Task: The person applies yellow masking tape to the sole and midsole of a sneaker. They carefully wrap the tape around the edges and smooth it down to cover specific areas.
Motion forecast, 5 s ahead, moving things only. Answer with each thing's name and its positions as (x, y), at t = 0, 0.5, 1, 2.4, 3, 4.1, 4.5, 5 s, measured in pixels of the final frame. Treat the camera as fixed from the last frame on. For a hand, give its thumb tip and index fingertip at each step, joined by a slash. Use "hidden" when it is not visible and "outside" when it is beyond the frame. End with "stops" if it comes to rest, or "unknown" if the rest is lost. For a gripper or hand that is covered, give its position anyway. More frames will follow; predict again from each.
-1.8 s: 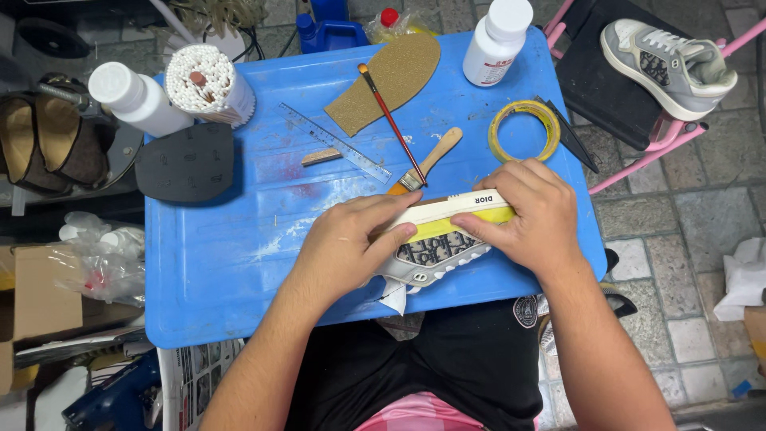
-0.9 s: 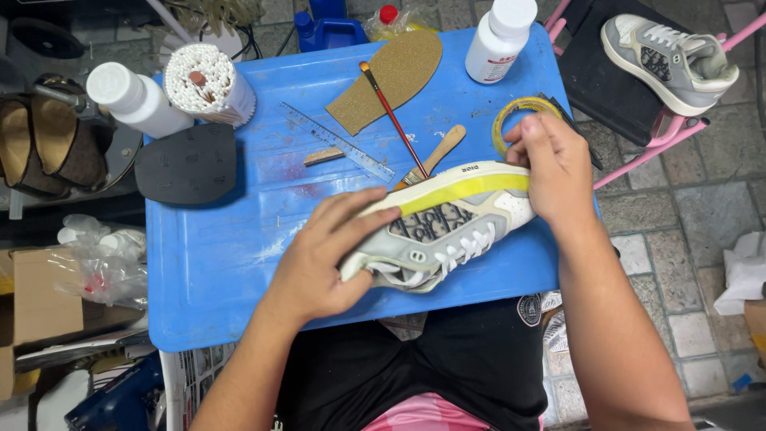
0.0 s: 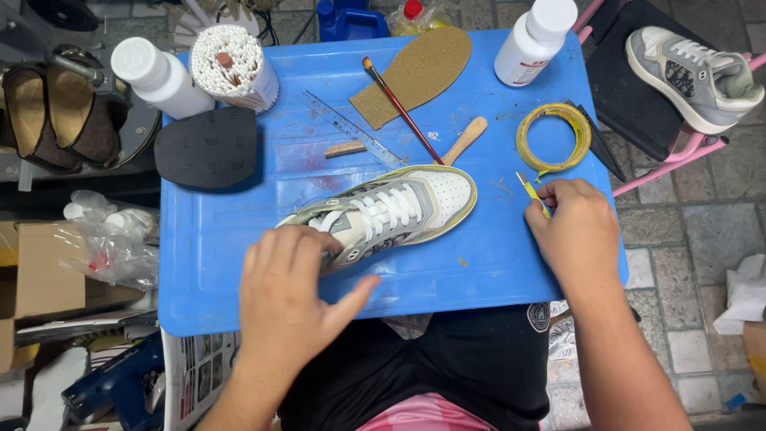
grey and white sneaker with yellow tape: (377, 219) (386, 214) (394, 205) (403, 202) (401, 200) (397, 223) stops
small yellow craft knife: (534, 195) (529, 200) (548, 183) (468, 217) (474, 218) (490, 222) (498, 223) (506, 235)
left hand: (367, 279)/(332, 246) (354, 238)/(336, 182) (360, 212)/(350, 151) (414, 226)/(407, 168) (413, 227)/(406, 168) (465, 244)/(462, 170) (464, 246)/(463, 178) (456, 261)/(463, 191)
right hand: (535, 205)/(545, 198) (529, 212)/(544, 206) (554, 194)/(562, 186) (480, 222)/(467, 213) (490, 223)/(473, 214) (507, 225)/(491, 216) (518, 230)/(500, 220) (526, 237)/(511, 230)

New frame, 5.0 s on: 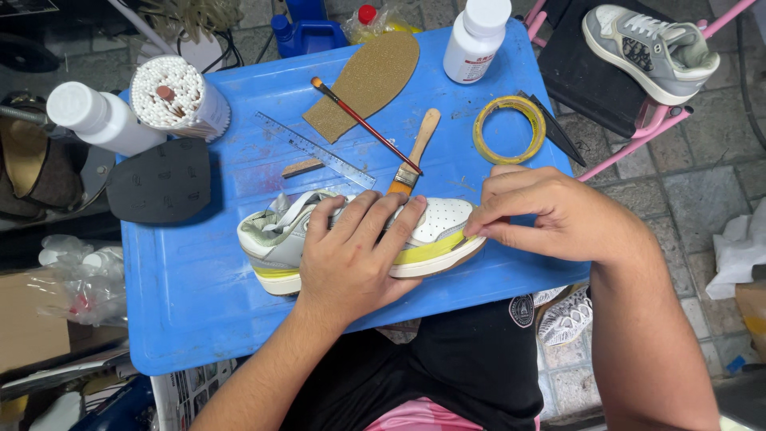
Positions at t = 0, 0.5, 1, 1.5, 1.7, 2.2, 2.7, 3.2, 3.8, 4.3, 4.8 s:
grey and white sneaker with yellow tape: (361, 239) (361, 264) (358, 258) (381, 257) (379, 266) (427, 335) (408, 361) (385, 377) (384, 384) (388, 383) (391, 381)
small yellow craft knife: (468, 237) (476, 273) (507, 214) (525, 245) (527, 233) (516, 235) (484, 282) (455, 297) (408, 320) (411, 318) (416, 312)
left hand: (423, 268)/(418, 198) (420, 292)/(409, 230) (425, 279)/(449, 239) (455, 259)/(452, 225) (458, 276)/(458, 229) (415, 314)/(383, 235) (388, 308)/(409, 273) (383, 329)/(397, 280) (390, 335)/(399, 282) stops
right hand: (488, 237)/(471, 231) (495, 276)/(480, 267) (516, 223)/(512, 205) (496, 257)/(501, 249) (485, 244)/(501, 242) (495, 248)/(490, 251) (464, 289)/(463, 289) (455, 307)/(435, 290) (419, 333)/(420, 318) (426, 329)/(429, 316) (430, 322)/(436, 308)

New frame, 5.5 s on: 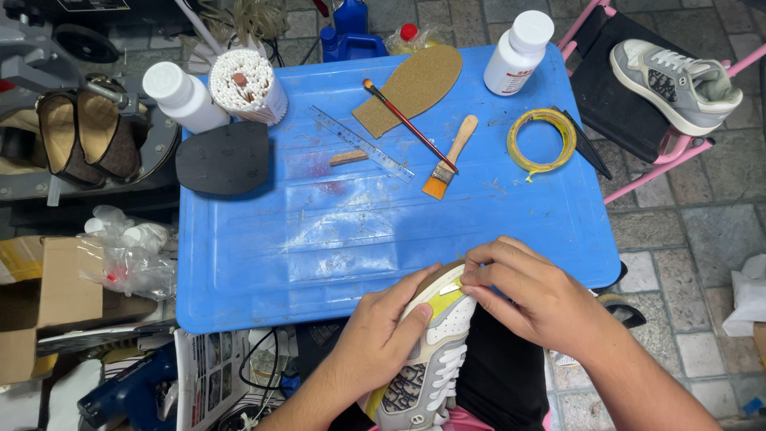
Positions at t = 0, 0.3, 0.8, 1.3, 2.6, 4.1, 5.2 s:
small yellow craft knife: (456, 286) (456, 287) (459, 288) (460, 285) (469, 280) (457, 284) (468, 271)
left hand: (428, 306)/(437, 267) (425, 308)/(437, 266) (429, 307)/(441, 268) (423, 305)/(439, 271) (435, 290)/(451, 262) (418, 290)/(436, 265) (423, 291)/(444, 258)
right hand: (467, 295)/(475, 279) (469, 293)/(472, 278) (472, 292)/(472, 278) (472, 288)/(472, 274) (485, 286)/(480, 265) (479, 296)/(469, 273) (482, 278)/(479, 267)

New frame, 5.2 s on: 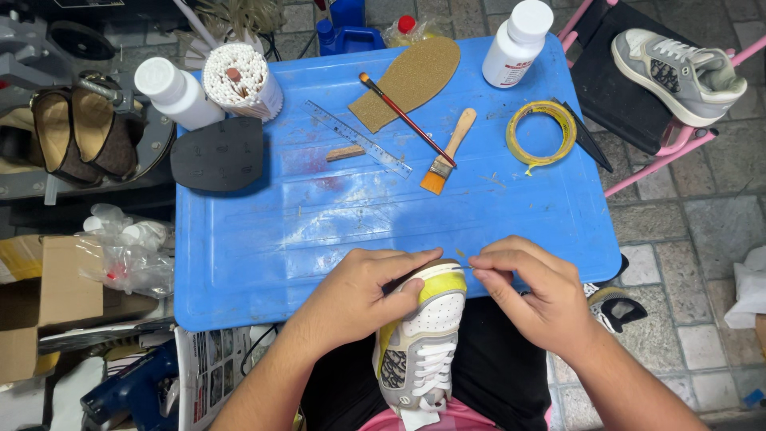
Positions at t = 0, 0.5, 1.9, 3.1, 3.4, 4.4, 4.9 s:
small yellow craft knife: (467, 267) (461, 278) (474, 264) (433, 298) (432, 297) (442, 295) (441, 290)
left hand: (421, 287)/(442, 253) (427, 293)/(444, 259) (416, 314)/(436, 257) (408, 310)/(415, 263) (407, 310)/(415, 264) (420, 310)/(427, 267) (424, 309)/(430, 265)
right hand: (481, 274)/(477, 262) (475, 284)/(473, 272) (480, 273)/(475, 262) (440, 311)/(438, 292) (437, 311)/(437, 291) (450, 311)/(450, 291) (450, 304)/(448, 288)

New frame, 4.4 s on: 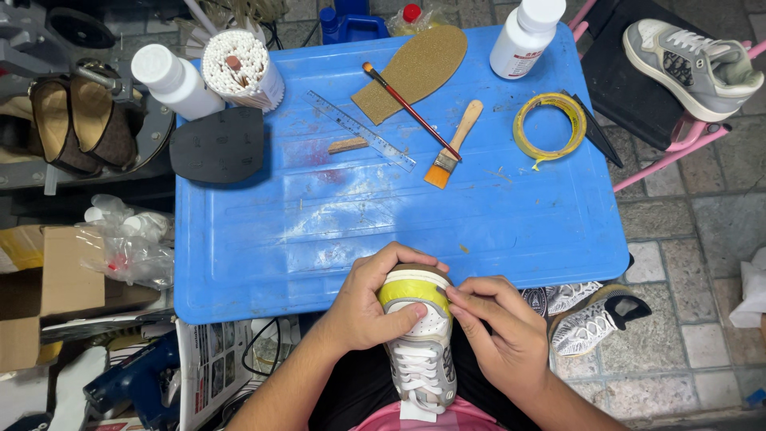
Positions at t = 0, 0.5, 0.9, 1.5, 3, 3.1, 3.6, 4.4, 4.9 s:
grey and white sneaker with yellow tape: (419, 339) (420, 336) (420, 335) (421, 334) (430, 336) (430, 336) (435, 335) stops
small yellow craft knife: (445, 292) (444, 287) (442, 285) (443, 280) (451, 278) stops
left hand: (422, 308)/(430, 265) (427, 307)/(433, 262) (427, 306)/(433, 261) (435, 307)/(440, 262) (450, 308)/(457, 260) (453, 308)/(459, 260) (458, 309)/(463, 262) (465, 309)/(468, 260) (472, 309)/(471, 261)
right hand: (453, 309)/(453, 289) (453, 302)/(451, 285) (451, 299)/(449, 282) (452, 289)/(453, 276) (471, 295)/(462, 270) (471, 295)/(462, 270) (478, 298)/(464, 269) (485, 300)/(466, 269) (484, 305)/(468, 269)

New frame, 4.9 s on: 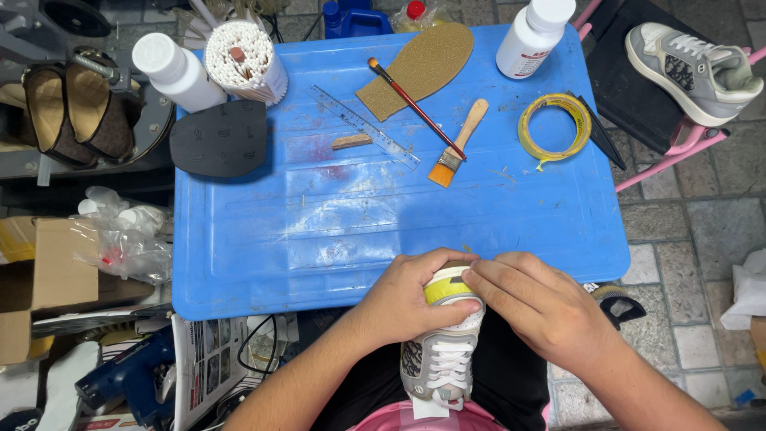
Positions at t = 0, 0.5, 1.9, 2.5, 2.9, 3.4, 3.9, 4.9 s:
grey and white sneaker with yellow tape: (440, 335) (442, 336) (440, 336) (447, 330) (461, 320) (423, 308) (419, 239) (407, 247)
small yellow craft knife: (461, 279) (462, 280) (501, 260) (514, 260) (519, 279) hidden hidden (488, 235)
left hand: (477, 310)/(475, 261) (480, 311)/(476, 261) (457, 314)/(468, 261) (471, 310)/(452, 246) (481, 341)/(438, 247) (466, 310)/(492, 204) (452, 254)/(452, 170) (463, 231)/(442, 210)
right hand: (489, 305)/(474, 269) (492, 304)/(474, 268) (487, 276)/(489, 259) (494, 274)/(506, 254) (530, 300)/(530, 283) (499, 272)/(532, 252) (500, 247)/(541, 237) (499, 246)/(500, 229)

